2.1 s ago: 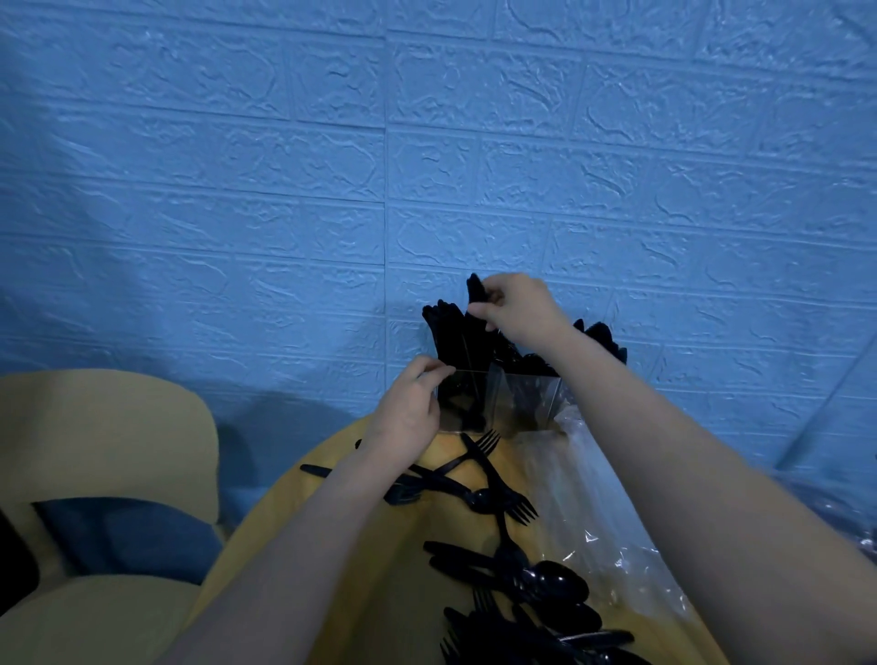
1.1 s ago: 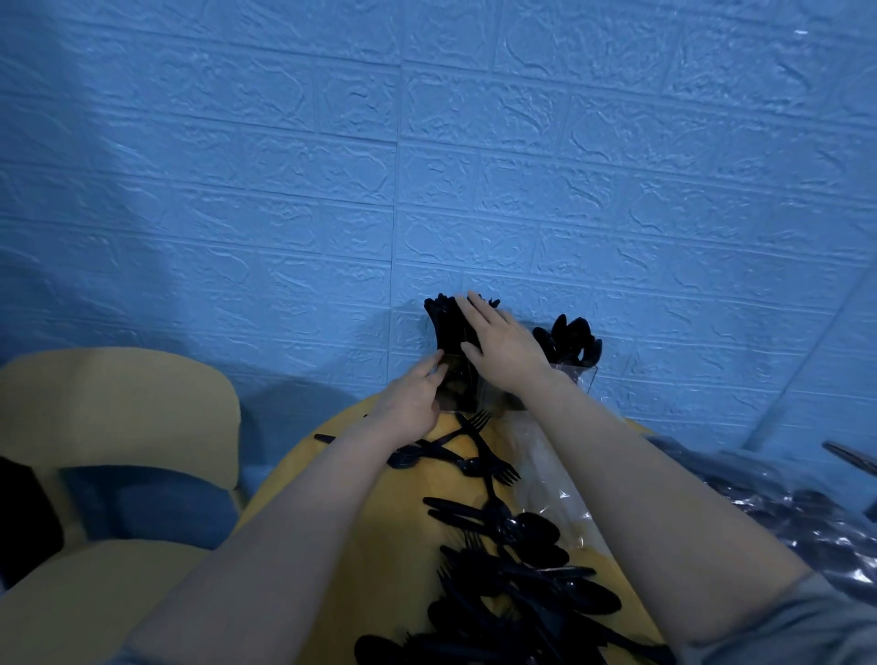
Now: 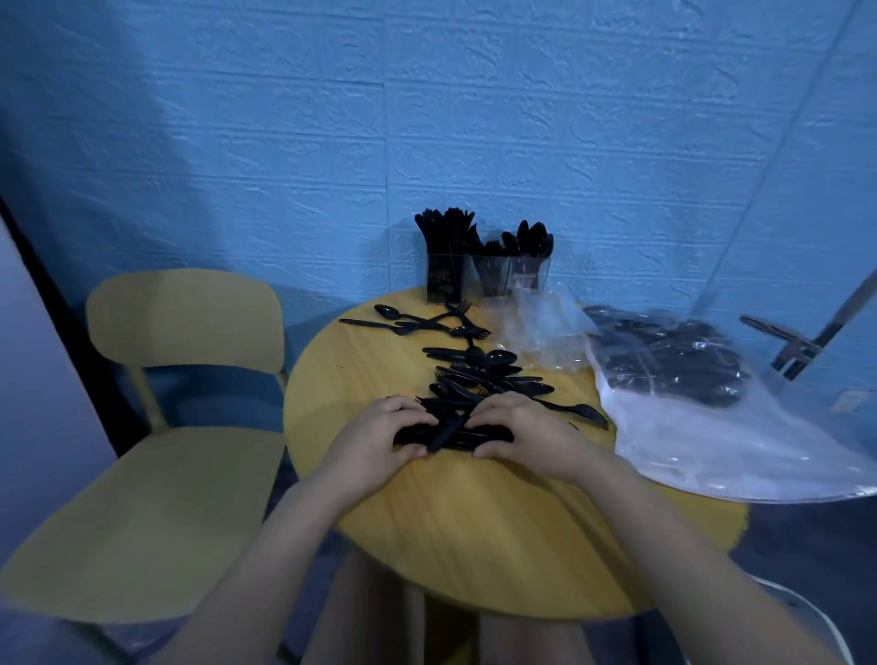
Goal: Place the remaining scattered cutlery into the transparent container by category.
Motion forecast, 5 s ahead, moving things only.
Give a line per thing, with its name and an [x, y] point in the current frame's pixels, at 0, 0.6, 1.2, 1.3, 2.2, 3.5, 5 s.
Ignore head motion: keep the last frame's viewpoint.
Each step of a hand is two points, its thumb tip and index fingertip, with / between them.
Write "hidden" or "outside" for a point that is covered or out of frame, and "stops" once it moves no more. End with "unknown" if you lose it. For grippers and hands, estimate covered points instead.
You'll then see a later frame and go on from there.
bunch of black plastic forks: hidden hidden hidden [439, 392] [445, 359] [423, 365] [386, 353]
pile of black plastic cutlery: [463, 418] [460, 393] [460, 392] [460, 392] [467, 395] stops
left hand: [427, 445]/[440, 415] [429, 380]/[431, 370] [411, 380]/[414, 380] [418, 385]/[415, 381] [449, 356]/[459, 349] [425, 356]/[437, 343] [389, 350]/[402, 332]
right hand: [469, 447]/[459, 416] [470, 397]/[466, 389] [462, 419]/[460, 401] [465, 412]/[462, 398] [454, 374]/[453, 367] [576, 303]/[578, 312] [458, 338]/[458, 338]

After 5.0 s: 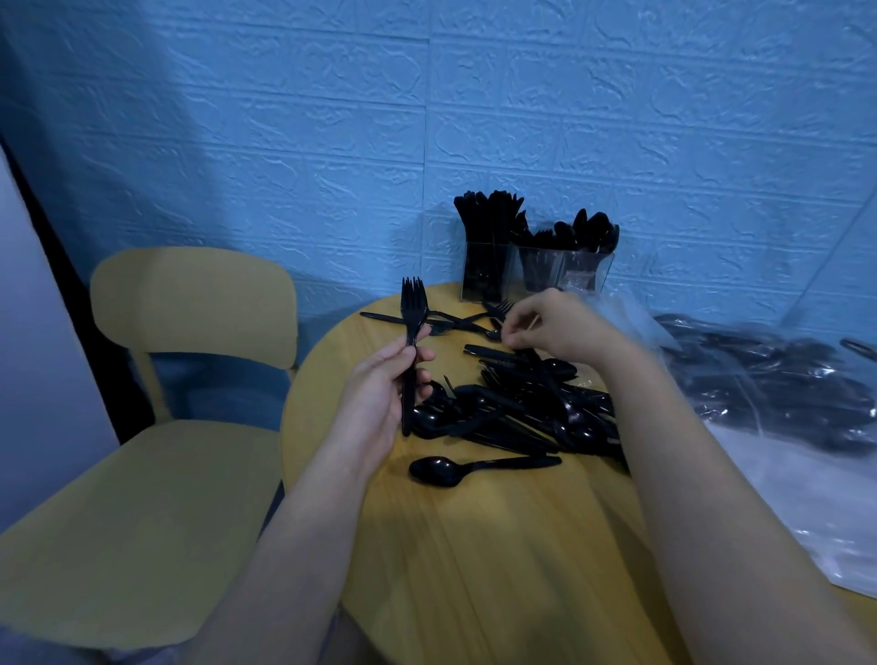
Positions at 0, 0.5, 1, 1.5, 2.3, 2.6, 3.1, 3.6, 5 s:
bunch of black plastic forks: [411, 354] [416, 358] [416, 357] [440, 364] [388, 351] [400, 353] [426, 363] [378, 351] [417, 354]
black plastic fork: hidden [501, 363] [523, 331] [446, 358] hidden hidden hidden hidden hidden
black plastic fork: hidden hidden hidden hidden [490, 354] [472, 342] [428, 358] hidden hidden
left hand: [415, 350]/[433, 328] [422, 354]/[440, 333] [422, 354]/[438, 333] [443, 357]/[465, 341] [389, 339]/[407, 324] [404, 343]/[421, 325] [432, 347]/[451, 334] [378, 336]/[397, 315] [418, 338]/[439, 333]
right hand: [501, 341]/[501, 341] [487, 380]/[469, 367] [504, 268]/[498, 261] [438, 285]/[439, 280] [452, 356]/[452, 352] [481, 264]/[482, 261] [430, 287]/[431, 281] [427, 408]/[428, 393] [417, 299]/[433, 276]

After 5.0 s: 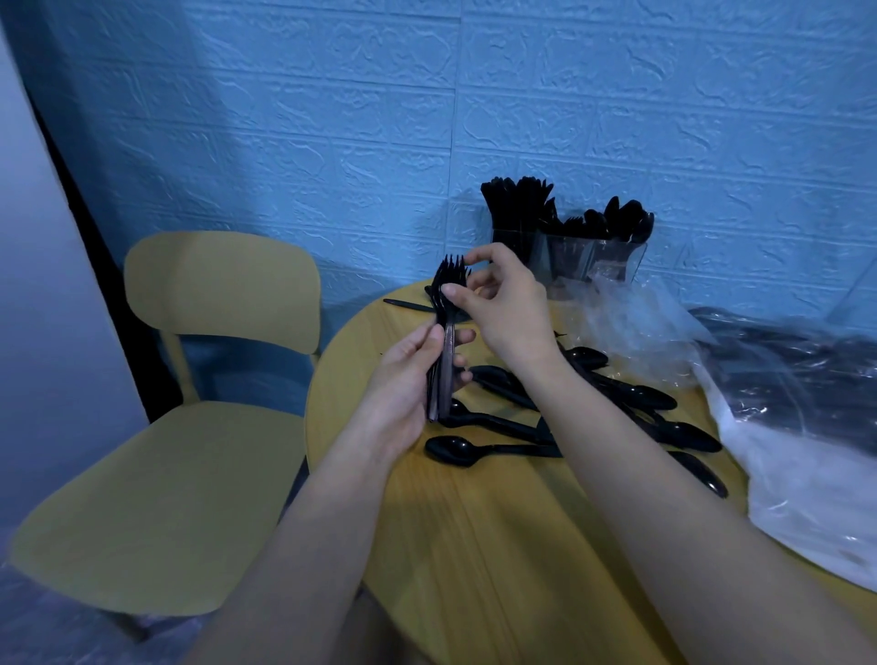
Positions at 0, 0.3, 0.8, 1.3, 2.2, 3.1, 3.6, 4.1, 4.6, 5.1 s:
bunch of black plastic forks: [443, 340] [407, 331] [406, 331] [409, 332] [450, 345] [643, 184] [575, 215] [569, 233] stops
pile of black plastic cutlery: [589, 398] [589, 398] [589, 398] [589, 398] [589, 398] [589, 398] [589, 398] [589, 398] [589, 398] [561, 392]
left hand: [445, 324]/[466, 319] [409, 315]/[425, 313] [407, 316]/[423, 311] [409, 318]/[427, 313] [453, 327]/[475, 331] [555, 244]/[563, 234] [547, 253]/[563, 219] [545, 257]/[560, 228] [512, 370]/[518, 348] [463, 401]/[486, 365]
right hand: [444, 285]/[461, 261] [438, 333]/[446, 319] [444, 375]/[442, 369] [458, 360]/[460, 347] [469, 277]/[482, 271] [672, 149]/[670, 146] [589, 179]/[591, 177] [558, 204]/[565, 205] [566, 354]/[566, 351] [544, 437]/[554, 426]

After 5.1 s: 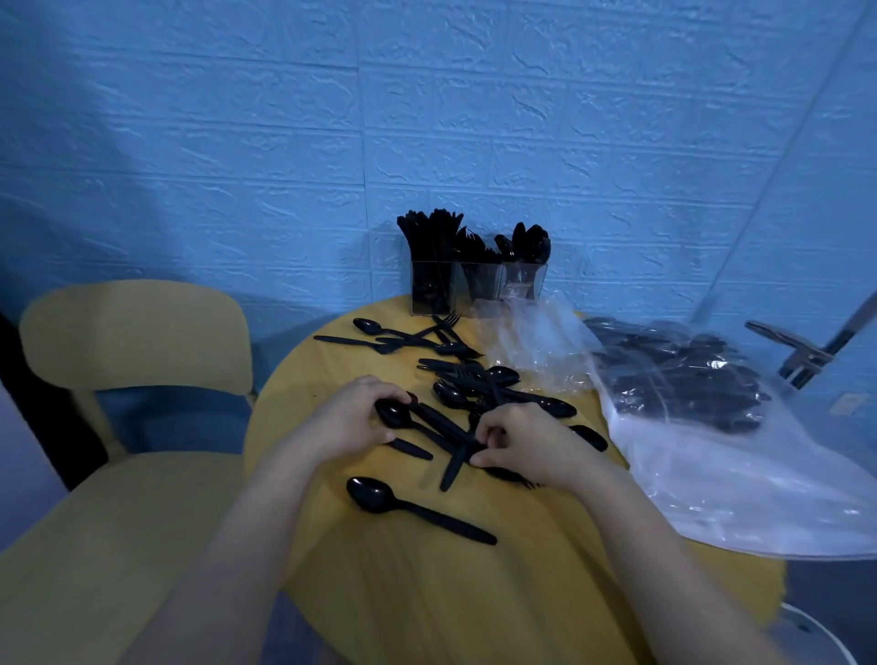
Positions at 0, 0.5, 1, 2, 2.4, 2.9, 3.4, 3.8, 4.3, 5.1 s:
bunch of black plastic forks: hidden hidden hidden [450, 368] [451, 350] [447, 378] [458, 379] [445, 383] [438, 380] [431, 372]
pile of black plastic cutlery: [473, 422] [492, 427] [494, 420] [503, 432] stops
black plastic fork: hidden hidden [540, 441] [557, 374] [554, 359] [500, 371] [467, 380] hidden hidden hidden
black plastic fork: hidden hidden hidden hidden hidden hidden hidden [550, 432] [549, 430] [490, 378]
left hand: [395, 434]/[413, 397] [477, 434]/[455, 426] [465, 424]/[453, 424] [464, 380]/[463, 368] [459, 339]/[458, 337] [452, 360]/[457, 352] [459, 368]/[469, 351] [445, 372]/[455, 357] [439, 369]/[447, 351] [433, 364]/[440, 343]
right hand: [467, 458]/[476, 446] [527, 425]/[531, 432] [517, 414]/[528, 421] [551, 367]/[555, 365] [555, 354]/[554, 353] [495, 374]/[500, 346] [468, 394]/[459, 369] [558, 424]/[587, 434] [545, 443]/[564, 426] [508, 324]/[513, 314]

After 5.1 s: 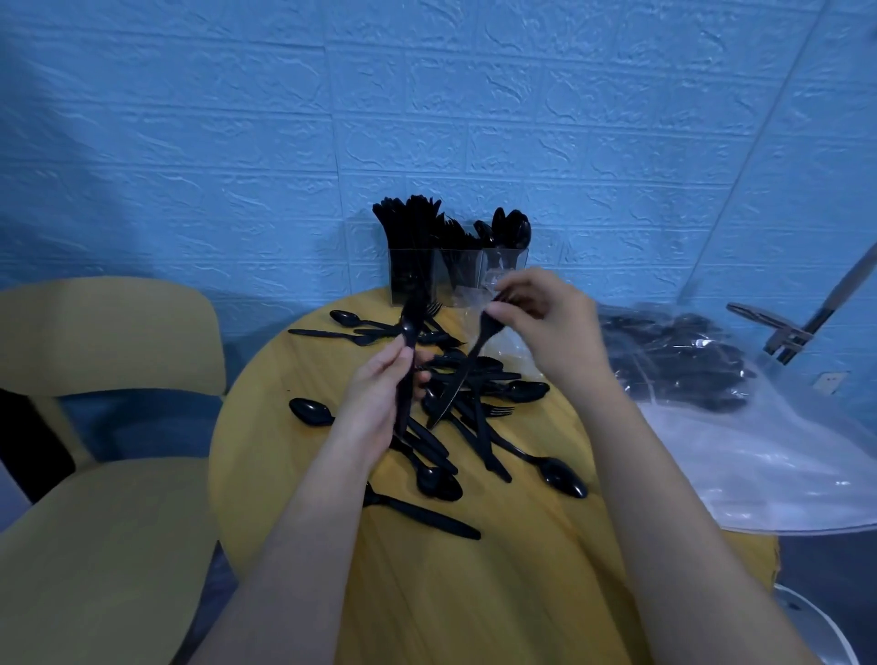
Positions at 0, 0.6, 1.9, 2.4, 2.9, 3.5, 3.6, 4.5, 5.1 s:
bunch of black plastic forks: [408, 359] [383, 350] [391, 347] [390, 348] [390, 345] [411, 353] [421, 350] [373, 335] [358, 332]
black plastic fork: hidden hidden [464, 405] [461, 386] [459, 374] [422, 352] [426, 346] hidden hidden
left hand: [410, 351]/[417, 330] [384, 340]/[391, 323] [392, 335]/[402, 318] [391, 335]/[401, 318] [391, 334]/[393, 318] [417, 337]/[433, 320] [423, 337]/[441, 322] [378, 321]/[385, 320] [357, 320]/[369, 317]
right hand: [486, 304]/[489, 292] [426, 428]/[446, 396] [464, 408]/[481, 406] [477, 389]/[478, 375] [482, 335]/[480, 327] [440, 299]/[439, 290] [433, 290]/[433, 281] [433, 358]/[435, 359] [400, 396]/[410, 391]

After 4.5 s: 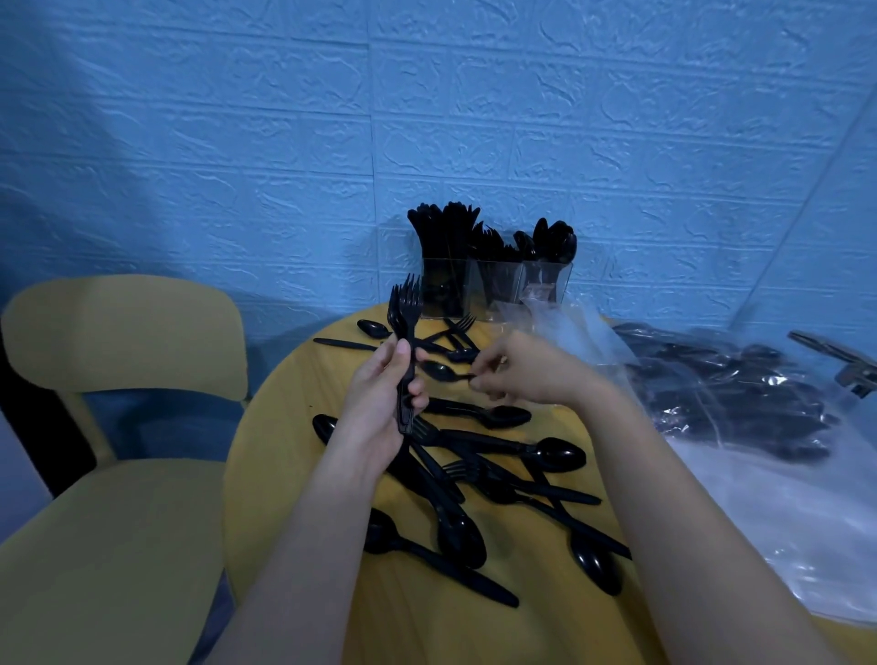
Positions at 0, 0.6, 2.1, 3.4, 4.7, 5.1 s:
bunch of black plastic forks: [406, 354] [389, 350] [413, 373] [453, 394] [507, 216] [499, 257]
left hand: [411, 339]/[420, 339] [389, 337]/[402, 334] [422, 354]/[431, 347] [464, 365]/[478, 364] [483, 285]/[496, 246] [483, 285]/[496, 246]
right hand: [469, 381]/[470, 382] [431, 422]/[441, 415] [461, 448]/[469, 440] [444, 333]/[464, 335] [515, 181]/[515, 178] [502, 239]/[502, 236]

